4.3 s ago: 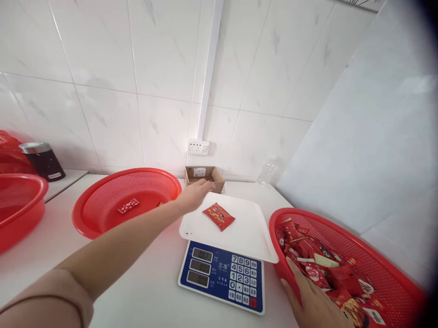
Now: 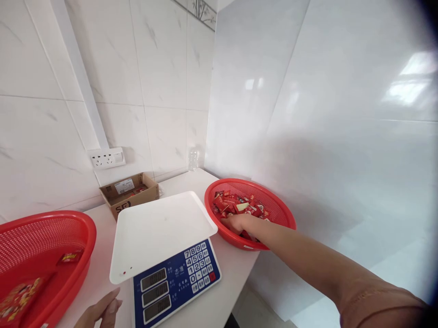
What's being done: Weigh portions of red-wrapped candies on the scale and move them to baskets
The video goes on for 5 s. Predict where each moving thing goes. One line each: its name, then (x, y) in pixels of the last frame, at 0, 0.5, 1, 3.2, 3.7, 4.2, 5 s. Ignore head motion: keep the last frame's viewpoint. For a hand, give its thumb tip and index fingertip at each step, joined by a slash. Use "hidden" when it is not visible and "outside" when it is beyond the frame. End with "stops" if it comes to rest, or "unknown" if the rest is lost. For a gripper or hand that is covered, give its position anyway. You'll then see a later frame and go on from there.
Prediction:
small red candy: hidden hidden (197, 205) (132, 257) stops

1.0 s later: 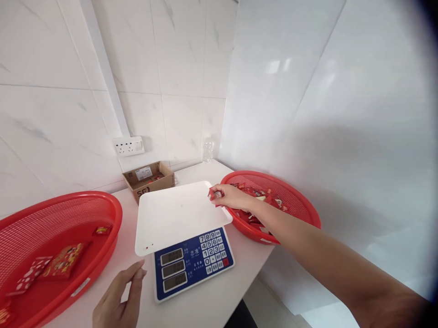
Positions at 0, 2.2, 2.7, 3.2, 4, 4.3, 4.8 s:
small red candy: (213, 194) (153, 236) stops
right hand: (213, 201)/(211, 198) (269, 215)/(268, 206) (275, 225)/(262, 213) (244, 192)/(240, 186) (178, 221)/(172, 210) (187, 214)/(183, 207) (149, 249)/(152, 227)

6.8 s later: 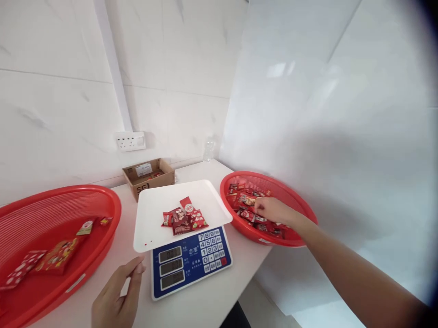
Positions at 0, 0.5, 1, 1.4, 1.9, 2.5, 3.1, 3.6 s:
red candy with white label: hidden hidden (256, 194) (183, 208) (183, 208) (183, 208) (183, 208) hidden
right hand: (258, 210)/(256, 214) (266, 218)/(261, 213) (262, 191)/(255, 191) (199, 201)/(193, 199) (244, 225)/(241, 216) (246, 229)/(241, 220) stops

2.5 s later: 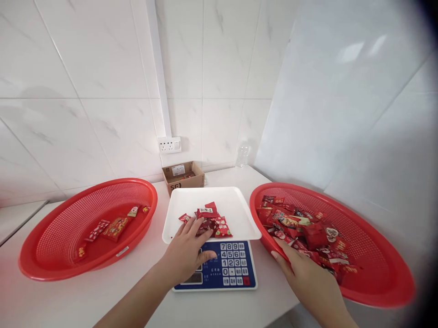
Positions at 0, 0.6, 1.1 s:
left hand: (215, 251)/(212, 230) (216, 232)/(208, 208) (225, 230)/(220, 214)

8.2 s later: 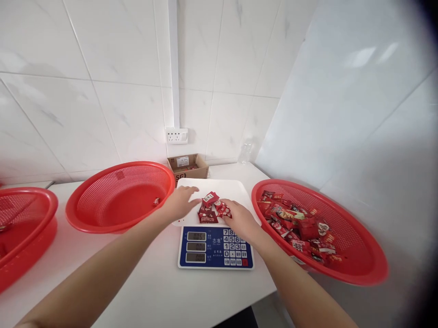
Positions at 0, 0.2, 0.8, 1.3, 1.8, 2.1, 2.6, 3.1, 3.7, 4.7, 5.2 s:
red candy with round white logo: (214, 197) (214, 197) (216, 199) (214, 196) (217, 197) (220, 211) (208, 212) (212, 201) (210, 203) (155, 201) (155, 201)
dark red snack packet: (208, 216) (208, 216) (208, 216) (208, 216) (208, 216) (208, 216) (198, 214) (201, 200) (201, 206) (142, 210) (147, 201)
red candy packet with white pattern: (222, 209) (229, 212) (226, 200) (187, 192) (131, 219) (131, 219) (131, 219) (131, 219) (131, 219) hidden hidden
left hand: (200, 199)/(198, 191) (216, 203)/(214, 196) (186, 191)/(185, 183) (188, 192)/(185, 182) (203, 205)/(201, 196) (212, 202)/(209, 196) (196, 204)/(194, 201) (194, 186)/(202, 195) (203, 192)/(207, 193) (144, 205)/(143, 203) (188, 202)/(180, 182)
right hand: (225, 215)/(218, 201) (232, 214)/(225, 200) (220, 202)/(219, 190) (206, 198)/(206, 185) (219, 201)/(216, 190) (214, 214)/(211, 212) (208, 214)/(205, 215) (210, 201)/(211, 199) (208, 194)/(210, 195) (233, 202)/(231, 201) (279, 215)/(272, 203)

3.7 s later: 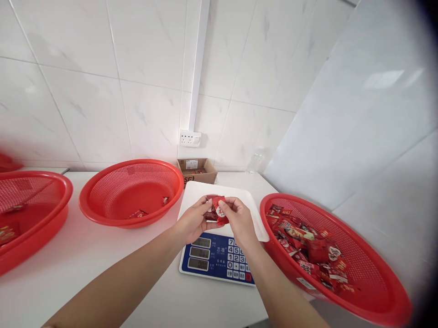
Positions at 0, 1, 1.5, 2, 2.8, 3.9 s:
red candy with round white logo: (220, 210) (164, 199) stops
dark red snack packet: (212, 211) (150, 207) (158, 199) stops
red and white snack packet: hidden hidden hidden hidden (276, 216) (214, 217)
left hand: (214, 198)/(218, 199) (151, 202)/(150, 200) (201, 205)/(193, 185) (242, 254)/(233, 238) (251, 233)/(241, 216) (213, 218)/(216, 211)
right hand: (220, 200)/(221, 201) (245, 212)/(241, 210) (290, 231)/(283, 218) (284, 246)/(273, 235) (281, 218)/(276, 203) (232, 212)/(230, 202)

